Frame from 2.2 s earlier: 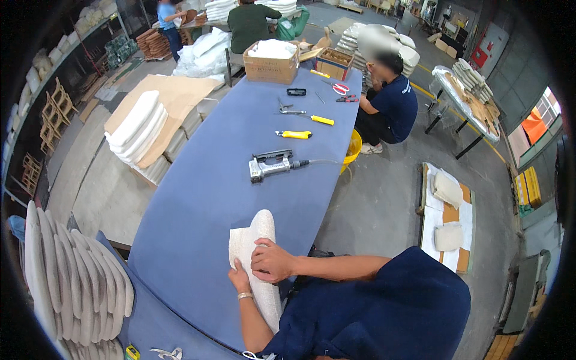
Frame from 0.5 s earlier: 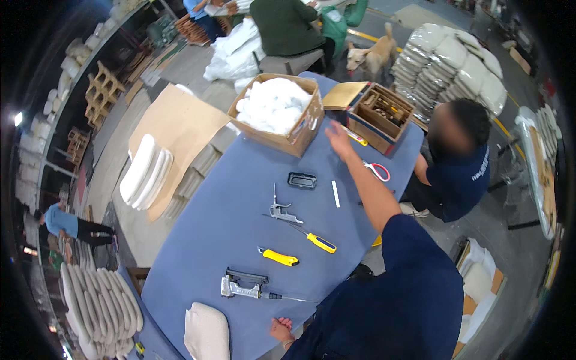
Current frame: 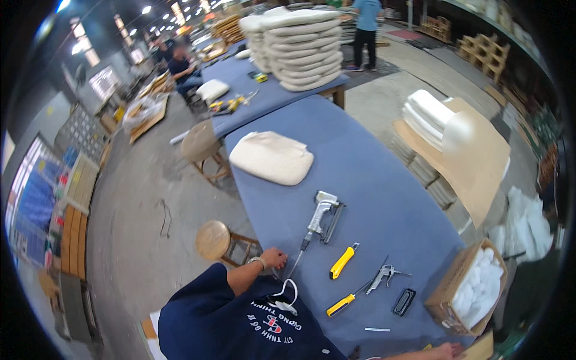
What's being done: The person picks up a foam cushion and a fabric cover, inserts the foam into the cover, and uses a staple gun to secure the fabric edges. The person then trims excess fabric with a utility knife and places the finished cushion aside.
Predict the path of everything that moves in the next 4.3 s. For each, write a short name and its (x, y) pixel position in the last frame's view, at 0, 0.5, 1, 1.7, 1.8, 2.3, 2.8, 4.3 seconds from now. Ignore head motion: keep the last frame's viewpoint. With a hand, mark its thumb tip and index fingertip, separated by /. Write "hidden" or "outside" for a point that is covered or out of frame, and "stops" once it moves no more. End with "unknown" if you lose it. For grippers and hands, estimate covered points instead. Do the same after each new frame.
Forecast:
beige fabric-covered cushion: (272, 157) (272, 157) (272, 157) (272, 157) (272, 157) (271, 163) (273, 164) (285, 185)
small lidded cardboard toolbox: (481, 348) hidden hidden outside stops
left hand: (285, 256)/(281, 263) (281, 264)/(278, 269) (267, 259)/(264, 263) (228, 239)/(229, 243) (230, 232)/(232, 236) (244, 144)/(244, 143) (260, 138)/(262, 138) (282, 179)/(287, 179)
right hand: (466, 321)/(466, 318) (432, 342)/(433, 337) (402, 342)/(403, 335) (286, 226)/(290, 225) (289, 223)/(293, 222) (311, 182)/(320, 184) (314, 184)/(322, 191) (272, 188)/(294, 202)

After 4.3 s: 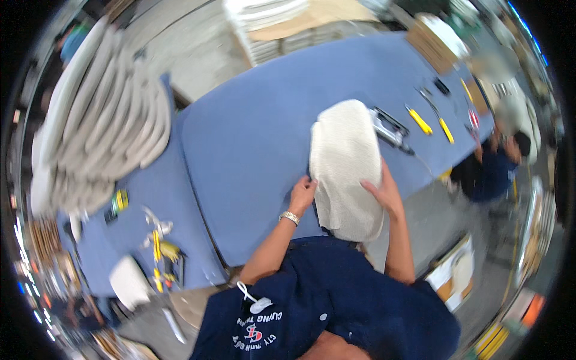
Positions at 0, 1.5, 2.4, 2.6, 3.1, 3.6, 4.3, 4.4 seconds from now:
beige fabric-covered cushion: (347, 169) (332, 181) (321, 179) (319, 183) (319, 182) (315, 177) (322, 178) (318, 186)
left hand: (317, 180)/(309, 176) (303, 155)/(298, 168) (303, 137)/(297, 149) (301, 141)/(297, 154) (296, 202)/(296, 213) (292, 200)/(293, 211) (296, 143)/(290, 158) (295, 146)/(290, 163)
right hand: (361, 182)/(377, 157) (332, 135)/(332, 135) (324, 122)/(324, 127) (320, 155)/(322, 155) (319, 158)/(319, 158) (310, 239)/(310, 230) (320, 130)/(321, 134) (313, 163)/(313, 162)

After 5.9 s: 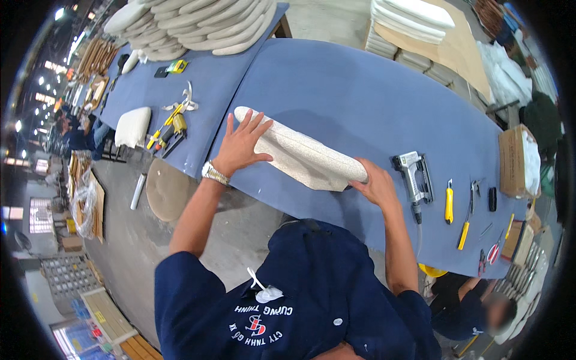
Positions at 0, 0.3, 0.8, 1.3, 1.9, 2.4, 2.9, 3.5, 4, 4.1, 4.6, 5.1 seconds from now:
beige fabric-covered cushion: (303, 153) (306, 159) (349, 175) (337, 193) (326, 182) (389, 159) (347, 186) (328, 182) (315, 177) (309, 177) (310, 182) (326, 190)
silver pneumatic staple gun: (414, 178) (414, 178) (414, 178) (414, 178) (414, 178) (414, 178) (414, 178) (414, 178) (411, 176) (412, 174) (455, 177) (444, 180)
left hand: (272, 158)/(268, 123) (295, 170)/(300, 144) (358, 178)/(343, 152) (368, 165)/(368, 139) (366, 135)/(370, 148) (360, 80)/(408, 110) (293, 205)/(301, 186) (272, 153)/(271, 145) (265, 144)/(258, 143) (263, 144)/(254, 144) (261, 151)/(252, 146) (265, 166)/(274, 175)
right hand: (350, 183)/(356, 160) (343, 187)/(349, 162) (382, 122)/(366, 128) (388, 133)/(370, 135) (382, 148)/(370, 139) (442, 152)/(462, 128) (346, 209)/(356, 203) (290, 223)/(297, 216) (398, 191)/(412, 182) (397, 189)/(410, 182) (424, 182)/(433, 180) (403, 200)/(394, 201)

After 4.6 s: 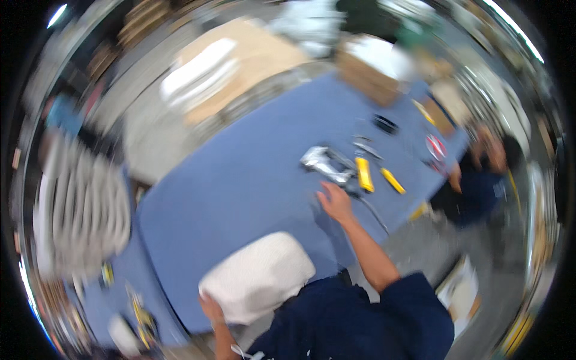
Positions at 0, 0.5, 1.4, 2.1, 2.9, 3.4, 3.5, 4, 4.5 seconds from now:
beige fabric-covered cushion: (257, 276) (267, 276) (285, 283) (260, 302) (270, 304) (268, 321) (270, 323) (265, 320) (262, 318)
silver pneumatic staple gun: (331, 166) (325, 199) stops
left hand: (206, 292)/(199, 292) (217, 299)/(231, 297) (251, 307)/(251, 294) (251, 323)/(252, 316) (236, 319)/(246, 307) (260, 333)/(244, 328) (265, 330)/(248, 329) (261, 326)/(244, 324) (251, 322)/(235, 320)
right hand: (318, 197)/(323, 186) (320, 224)/(319, 227) (345, 274)/(347, 232) (268, 309)/(260, 305) (291, 303)/(288, 294) (261, 326)/(262, 320) (258, 328)/(258, 324) (260, 325)/(258, 324) (261, 328)/(264, 327)

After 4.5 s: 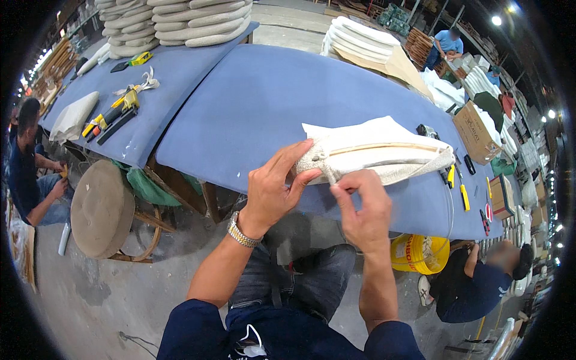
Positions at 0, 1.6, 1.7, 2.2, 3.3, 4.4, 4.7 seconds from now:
beige fabric-covered cushion: (373, 153) (377, 148) (374, 150) (381, 144) (366, 140) (365, 171) (364, 172)
silver pneumatic staple gun: (429, 134) (429, 134) (429, 134) (429, 134) (429, 144) (407, 236) (398, 230)
left hand: (317, 171)/(308, 142) (316, 198)/(319, 163) (326, 202)/(312, 168) (319, 192)/(324, 162) (285, 187)/(288, 166) (334, 222)/(356, 206) (334, 225)/(349, 213)
right hand: (334, 186)/(343, 185) (328, 175)/(335, 179) (334, 181)/(341, 187) (329, 177)/(336, 182) (426, 153)/(433, 142) (394, 261)/(402, 233) (387, 255)/(392, 233)

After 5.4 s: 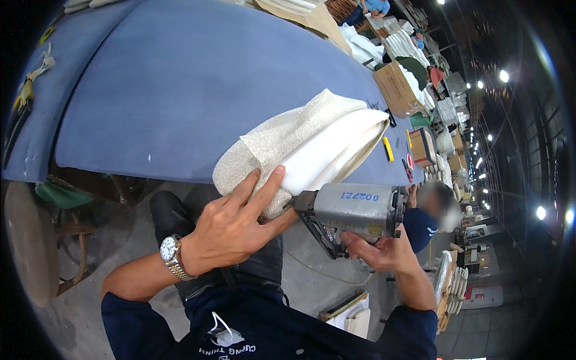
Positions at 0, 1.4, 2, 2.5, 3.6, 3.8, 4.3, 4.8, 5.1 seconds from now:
beige fabric-covered cushion: (306, 148) (326, 136) (322, 137) (329, 135) (171, 111) (226, 65) (370, 68) (423, 117) (428, 125)
silver pneumatic staple gun: (347, 214) (346, 228) (325, 222) (346, 232) (376, 136) (373, 139) stops
yellow utility knife: (375, 130) (375, 130) (375, 130) (375, 130) (375, 130) (371, 120) (402, 100) (511, 155) (516, 180)
left hand: (274, 218)/(290, 207) (250, 183)/(262, 145) (246, 193)/(263, 154) (248, 179)/(262, 142) unknown
right hand: (340, 240)/(338, 215) (295, 240)/(298, 221) (291, 244)/(296, 217) (297, 240)/(311, 211) (339, 118)/(342, 113) (361, 120)/(370, 120) (400, 97)/(392, 88) (471, 103)/(452, 92) (470, 126)/(463, 110)

